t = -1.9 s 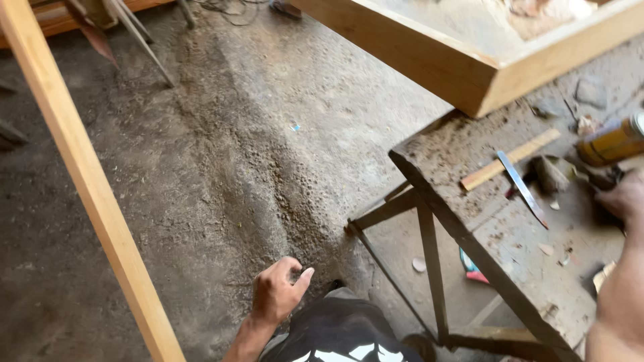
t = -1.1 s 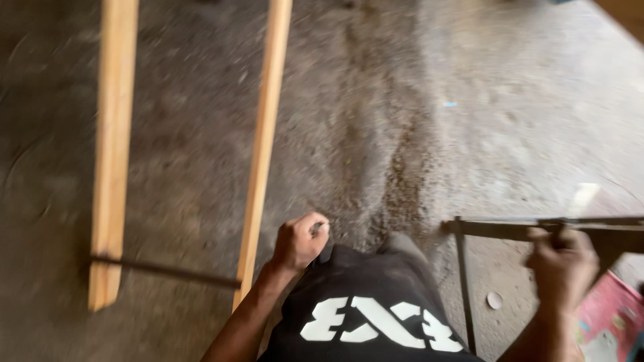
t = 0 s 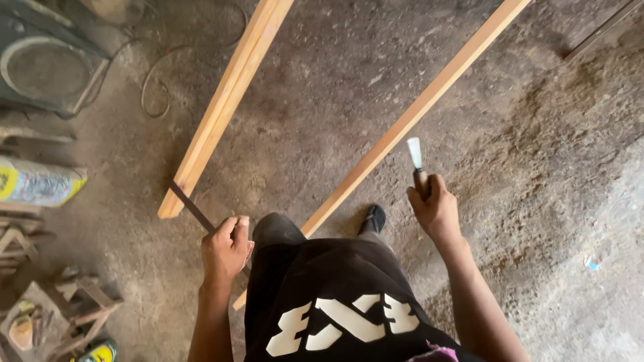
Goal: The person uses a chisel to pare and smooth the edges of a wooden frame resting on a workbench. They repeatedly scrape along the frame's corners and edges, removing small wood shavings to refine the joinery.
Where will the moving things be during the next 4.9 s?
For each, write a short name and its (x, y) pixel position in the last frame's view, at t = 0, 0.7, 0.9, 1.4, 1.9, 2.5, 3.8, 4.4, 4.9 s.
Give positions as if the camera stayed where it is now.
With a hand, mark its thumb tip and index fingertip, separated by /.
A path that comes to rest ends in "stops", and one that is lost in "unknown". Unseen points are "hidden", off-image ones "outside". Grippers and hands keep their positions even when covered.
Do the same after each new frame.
wood-handled chisel: (419, 170) (398, 226) (384, 235) (369, 154) (382, 186) (598, 25) outside stops
small pinkish piece of sandpaper: hidden (284, 145) (296, 132) (250, 110) (351, 101) outside outside outside outside
left hand: (244, 221)/(247, 225) (285, 149)/(291, 140) (299, 128)/(297, 125) (253, 94)/(255, 87) (348, 95)/(355, 91) outside outside outside outside
right hand: (412, 191)/(427, 192) (380, 239)/(404, 236) (365, 234)/(386, 239) (353, 165)/(377, 159) (358, 193)/(389, 193) (563, 37)/(607, 28) (624, 16)/outside (627, 18)/outside (634, 13)/outside

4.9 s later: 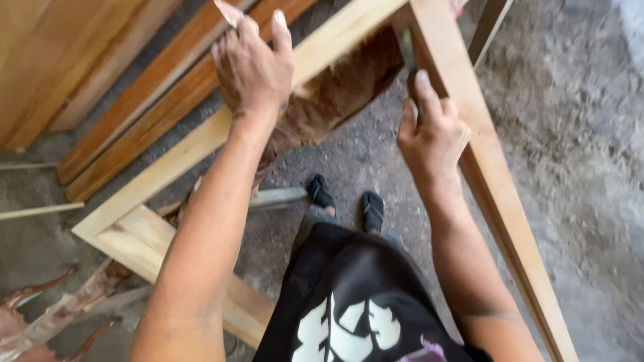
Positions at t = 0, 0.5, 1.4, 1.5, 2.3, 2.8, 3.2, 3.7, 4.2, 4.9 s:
wood-handled chisel: (412, 72) (415, 65) (410, 70) (407, 53) (409, 51) (411, 57) (408, 57) (406, 60) (406, 62) (399, 84)
left hand: (280, 8)/(252, 18) (283, 13)/(261, 34) (278, 11)/(256, 26) (278, 14)/(254, 31) (279, 11)/(254, 26) (276, 12)/(256, 33) (278, 15)/(258, 33) (276, 18)/(253, 28) (277, 20)/(260, 38) (276, 14)/(259, 32)
right hand: (409, 89)/(421, 57) (413, 91)/(424, 60) (408, 86)/(419, 56) (407, 94)/(418, 64) (407, 82)/(417, 54) (413, 87)/(420, 54) (411, 82)/(417, 53) (412, 86)/(416, 58) (412, 88)/(415, 58) (399, 111)/(405, 82)

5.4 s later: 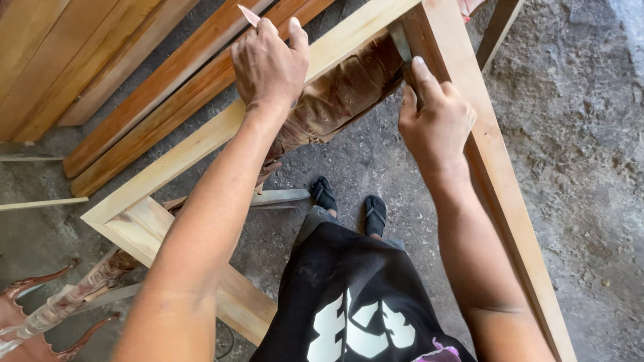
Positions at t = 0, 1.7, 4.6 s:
wood-handled chisel: (408, 63) (421, 77) (433, 50)
left hand: (294, 19)/(277, 39) (288, 17)/(263, 23) unknown
right hand: (407, 91)/(416, 62) (426, 114)/(434, 86) (420, 78)/(439, 43)

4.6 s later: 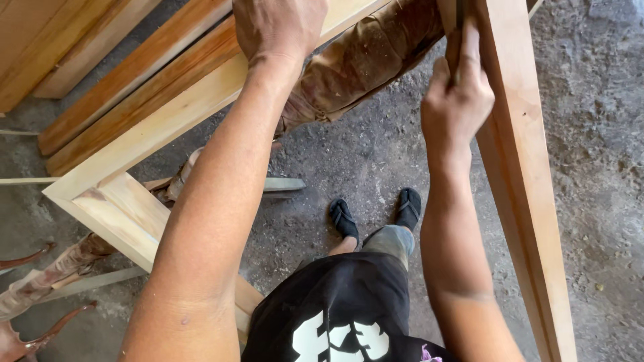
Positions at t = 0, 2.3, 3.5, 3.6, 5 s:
wood-handled chisel: (458, 30) (444, 19) (445, 32) (451, 29) (448, 28)
right hand: (440, 61)/(466, 22) (449, 49)/(463, 8) (446, 54)/(465, 19) (446, 57)/(465, 22) (444, 58)/(461, 19)

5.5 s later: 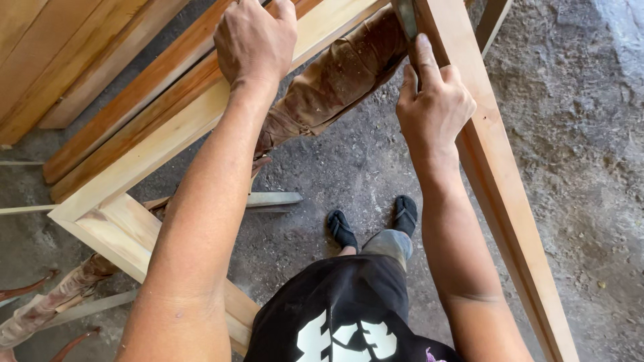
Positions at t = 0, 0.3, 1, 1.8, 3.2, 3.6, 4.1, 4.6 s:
wood-handled chisel: (413, 43) (411, 55) (411, 44) (369, 105) (472, 18) (488, 100) (430, 23) outside
left hand: outside/(265, 10) outside/(267, 14) outside/(270, 13) outside/(270, 22) outside/(268, 23) outside/(276, 26) outside/(275, 29) outside/(274, 23)
right hand: (408, 69)/(422, 38) (404, 77)/(421, 46) (410, 70)/(427, 38) (361, 136)/(377, 124) (496, 53)/(528, 56) (531, 53)/(545, 47) (491, 11)/(494, 25) outside

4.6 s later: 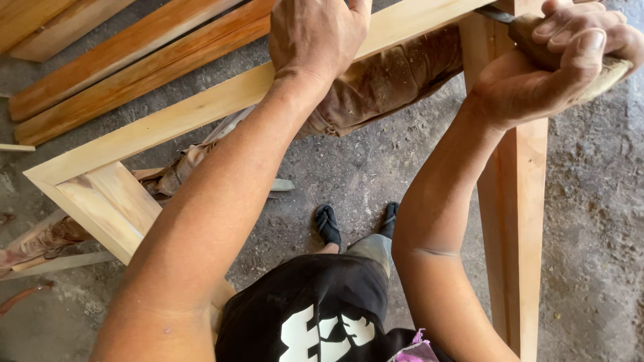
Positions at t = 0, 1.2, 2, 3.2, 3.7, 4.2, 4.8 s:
wood-handled chisel: (525, 27) (552, 16) outside outside outside outside (206, 315)
small pinkish piece of sandpaper: hidden hidden hidden (250, 323) outside outside (192, 295)
left hand: outside/(336, 10) outside (235, 93)/(239, 76) (240, 324)/(249, 321) outside outside (203, 305)/(210, 297)
right hand: (597, 39)/(594, 49) outside/(630, 29) outside outside outside outside (226, 322)/(195, 316)

